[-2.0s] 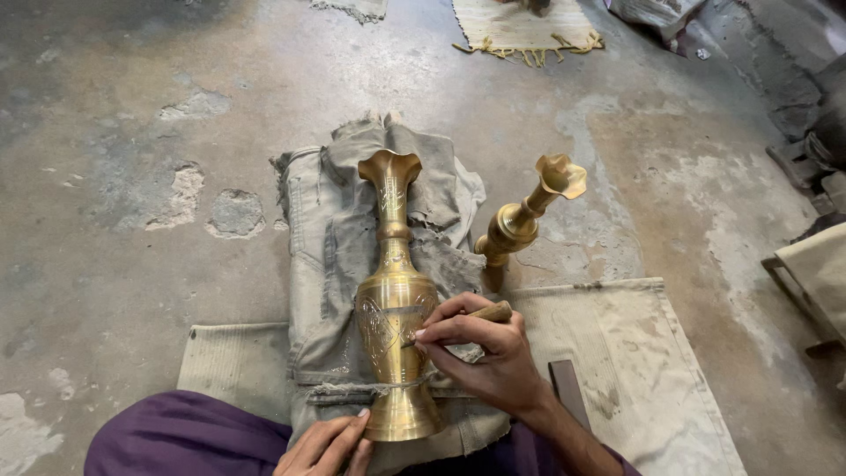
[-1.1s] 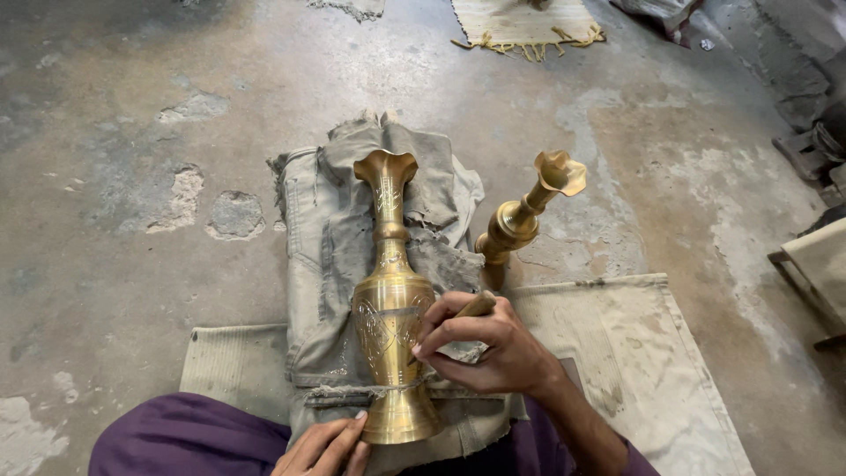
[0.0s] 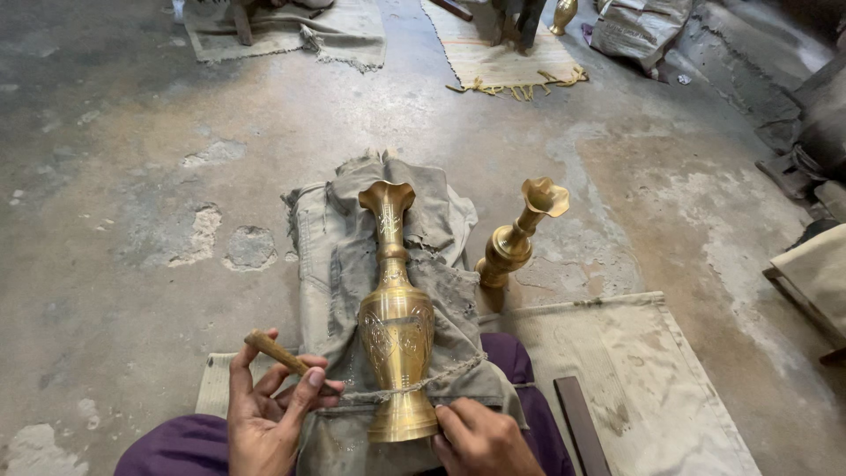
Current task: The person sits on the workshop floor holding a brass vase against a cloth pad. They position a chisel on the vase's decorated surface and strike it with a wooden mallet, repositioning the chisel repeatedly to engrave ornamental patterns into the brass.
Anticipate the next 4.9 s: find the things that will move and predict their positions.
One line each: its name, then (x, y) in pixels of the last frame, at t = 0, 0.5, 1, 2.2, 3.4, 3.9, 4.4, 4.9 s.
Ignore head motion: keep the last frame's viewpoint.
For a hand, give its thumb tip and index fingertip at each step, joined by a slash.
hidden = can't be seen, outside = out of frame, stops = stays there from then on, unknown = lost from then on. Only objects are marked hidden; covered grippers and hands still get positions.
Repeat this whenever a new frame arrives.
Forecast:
small engraving chisel: (288, 360) (373, 300) (401, 296) (407, 297) (420, 309) (420, 311) (439, 326) (439, 327)
long wooden mallet stick: hidden hidden hidden (531, 239) (538, 269) (542, 288) (551, 307) (571, 303)
left hand: (306, 374)/(273, 336) (383, 326)/(364, 265) (409, 325)/(397, 270) (413, 323)/(406, 279) (416, 336)/(419, 285) (417, 339)/(420, 288) (422, 350)/(443, 305) (424, 351)/(444, 303)
right hand: (439, 438)/(439, 410) (464, 464)/(455, 434) outside (564, 296)/(536, 215) (564, 316)/(540, 237) (566, 314)/(530, 255) (571, 330)/(555, 281) (582, 348)/(585, 283)

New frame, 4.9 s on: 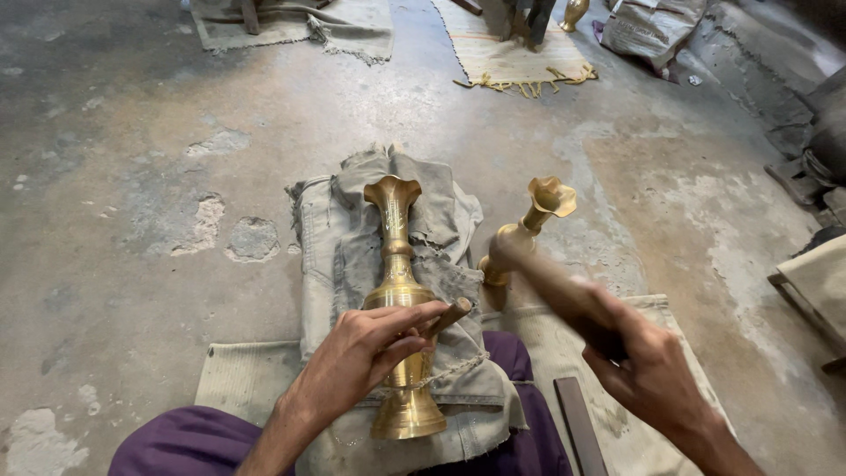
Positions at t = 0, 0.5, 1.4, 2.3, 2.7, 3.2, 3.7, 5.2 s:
small engraving chisel: (442, 324) (421, 302) (423, 309) (375, 324) (378, 332) (372, 322) (379, 322) (445, 319)
long wooden mallet stick: (574, 304) (563, 303) (563, 277) (474, 249) (527, 267) (550, 260) (446, 259) (551, 328)
left hand: (426, 348)/(447, 300) (419, 330)/(425, 283) (418, 332)/(423, 285) (401, 336)/(368, 310) (400, 338)/(367, 322) (400, 332)/(367, 313) (403, 334)/(370, 311) (425, 345)/(452, 303)
right hand: (584, 349)/(589, 284) (569, 345)/(577, 281) (581, 305)/(543, 247) (497, 248)/(431, 218) (512, 281)/(433, 241) (544, 266)/(482, 237) (488, 269)/(436, 202) (585, 366)/(575, 310)

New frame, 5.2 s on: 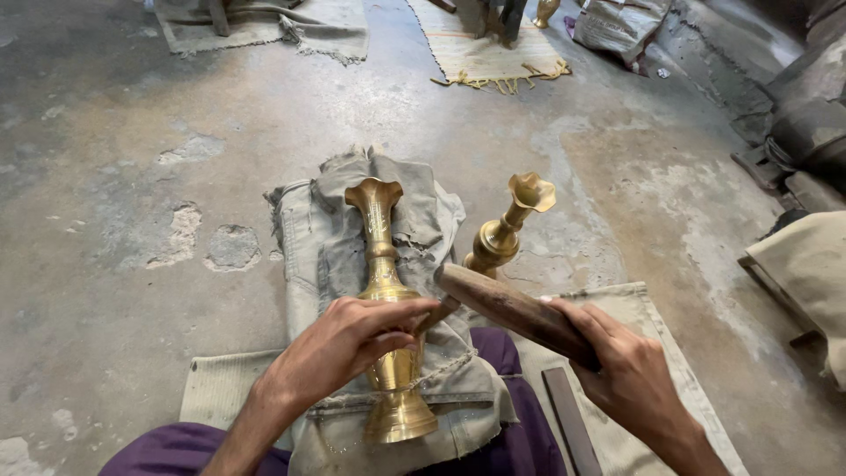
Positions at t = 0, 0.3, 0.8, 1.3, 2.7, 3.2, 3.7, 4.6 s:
small engraving chisel: (432, 319) (425, 320) (442, 339) (433, 333) (417, 334) (372, 324) (345, 341) (358, 334)
long wooden mallet stick: (537, 321) (522, 337) (535, 340) (547, 344) (550, 316) (488, 224) (409, 241) (503, 247)
left hand: (414, 346)/(439, 302) (410, 349)/(433, 301) (416, 359)/(448, 321) (415, 356)/(440, 316) (407, 353)/(419, 309) (389, 346)/(370, 306) (376, 352)/(340, 329) (378, 350)/(352, 318)
right hand: (572, 356)/(559, 303) (540, 385)/(536, 318) (547, 386)/(554, 331) (572, 374)/(571, 328) (585, 336)/(553, 289) (545, 286)/(513, 205) (437, 237)/(370, 207) (485, 260)/(409, 231)

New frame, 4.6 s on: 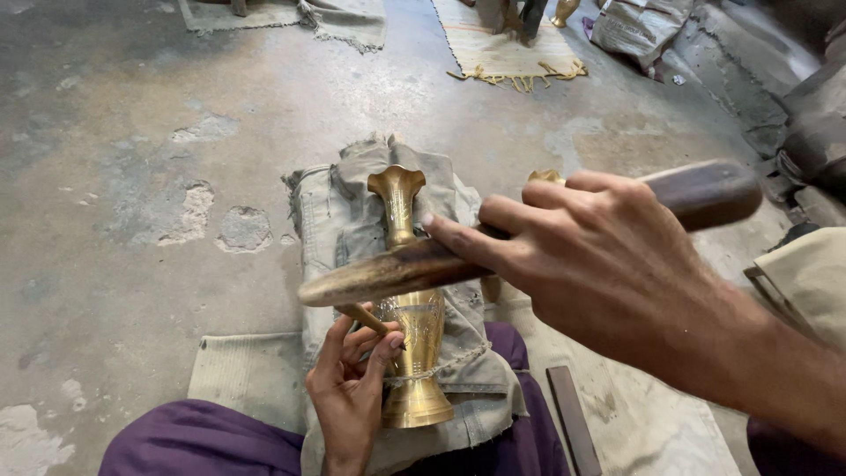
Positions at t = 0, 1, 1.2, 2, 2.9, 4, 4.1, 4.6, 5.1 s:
small engraving chisel: (370, 321) (438, 309) (437, 311) (442, 312) (456, 346) (434, 311) (431, 313) (436, 317) (440, 315)
long wooden mallet stick: (529, 241) (538, 302) (579, 249) (600, 256) (574, 341) (548, 290) (544, 272) (550, 294) (551, 293)
left hand: (390, 338)/(365, 305) (425, 337)/(437, 286) (424, 338)/(437, 288) (428, 340)/(442, 293) (438, 362)/(473, 327) (423, 337)/(432, 289) (423, 340)/(430, 291) (425, 342)/(435, 293) (427, 342)/(439, 291)
right hand: (509, 253)/(435, 220) (565, 314)/(545, 275) (564, 305)/(571, 268) (577, 315)/(578, 279) (596, 339)/(598, 319) (586, 317)/(572, 250) (582, 307)/(571, 246) (584, 320)/(559, 255) (577, 316)/(555, 258)

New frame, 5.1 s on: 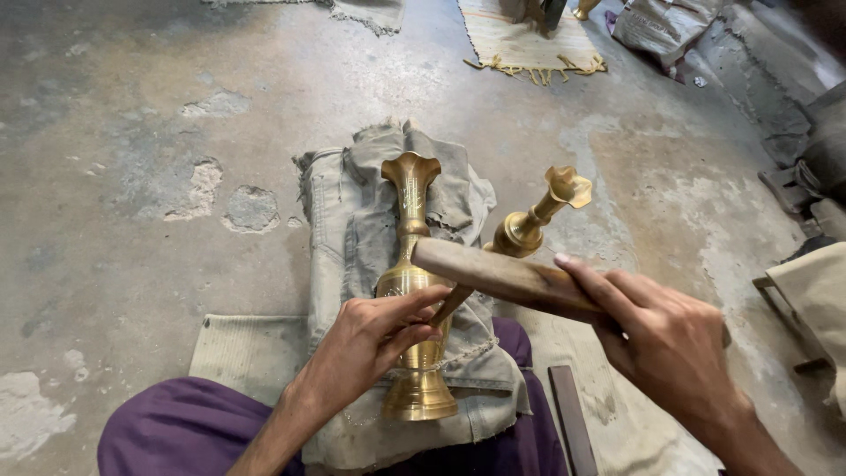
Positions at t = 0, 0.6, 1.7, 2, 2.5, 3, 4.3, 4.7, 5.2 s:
small engraving chisel: (447, 308) (446, 316) (442, 323) (446, 325) (457, 346) (439, 321) (394, 309) (387, 315) (368, 324)
long wooden mallet stick: (560, 292) (590, 277) (587, 307) (587, 301) (615, 367) (562, 312) (558, 233) (466, 179) (471, 215)
left hand: (433, 334)/(447, 283) (432, 339)/(451, 291) (428, 342)/(445, 302) (429, 348)/(449, 306) (432, 358)/(464, 329) (422, 342)/(440, 299) (411, 333)/(395, 291) (406, 334)/(386, 297) (400, 338)/(368, 312)
right hand: (586, 316)/(568, 257) (597, 325)/(590, 261) (605, 324)/(595, 277) (602, 317)/(603, 267) (603, 345)/(608, 303) (585, 342)/(557, 284) (577, 243)/(525, 202) (533, 221)/(462, 139) (464, 225)/(394, 201)

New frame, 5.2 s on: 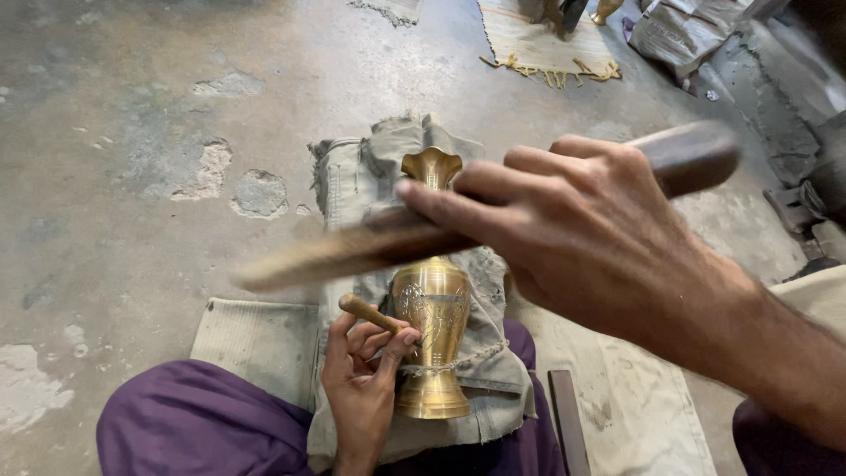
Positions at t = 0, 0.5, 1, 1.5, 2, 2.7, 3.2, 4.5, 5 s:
small engraving chisel: (375, 317) (371, 321) (366, 322) (370, 328) (380, 318) (406, 306) (436, 319) (414, 323) (412, 322)
long wooden mallet stick: (496, 216) (503, 214) (570, 212) (418, 237) (469, 226) (568, 250) (549, 297) (578, 309) (585, 285)
left hand: (407, 334)/(376, 305) (404, 335)/(369, 309) (402, 332)/(363, 313) (405, 335)/(367, 317) (409, 331)/(375, 301) (424, 332)/(406, 289) (422, 341)/(437, 296) (410, 338)/(416, 297) (412, 341)/(417, 299)
right hand: (487, 225)/(419, 196) (492, 232)/(426, 200) (538, 231)/(475, 204) (457, 245)/(378, 201) (522, 231)/(458, 185) (579, 261)/(527, 212) (580, 329)/(549, 265) (621, 314)/(586, 268) (622, 316)/(600, 242)

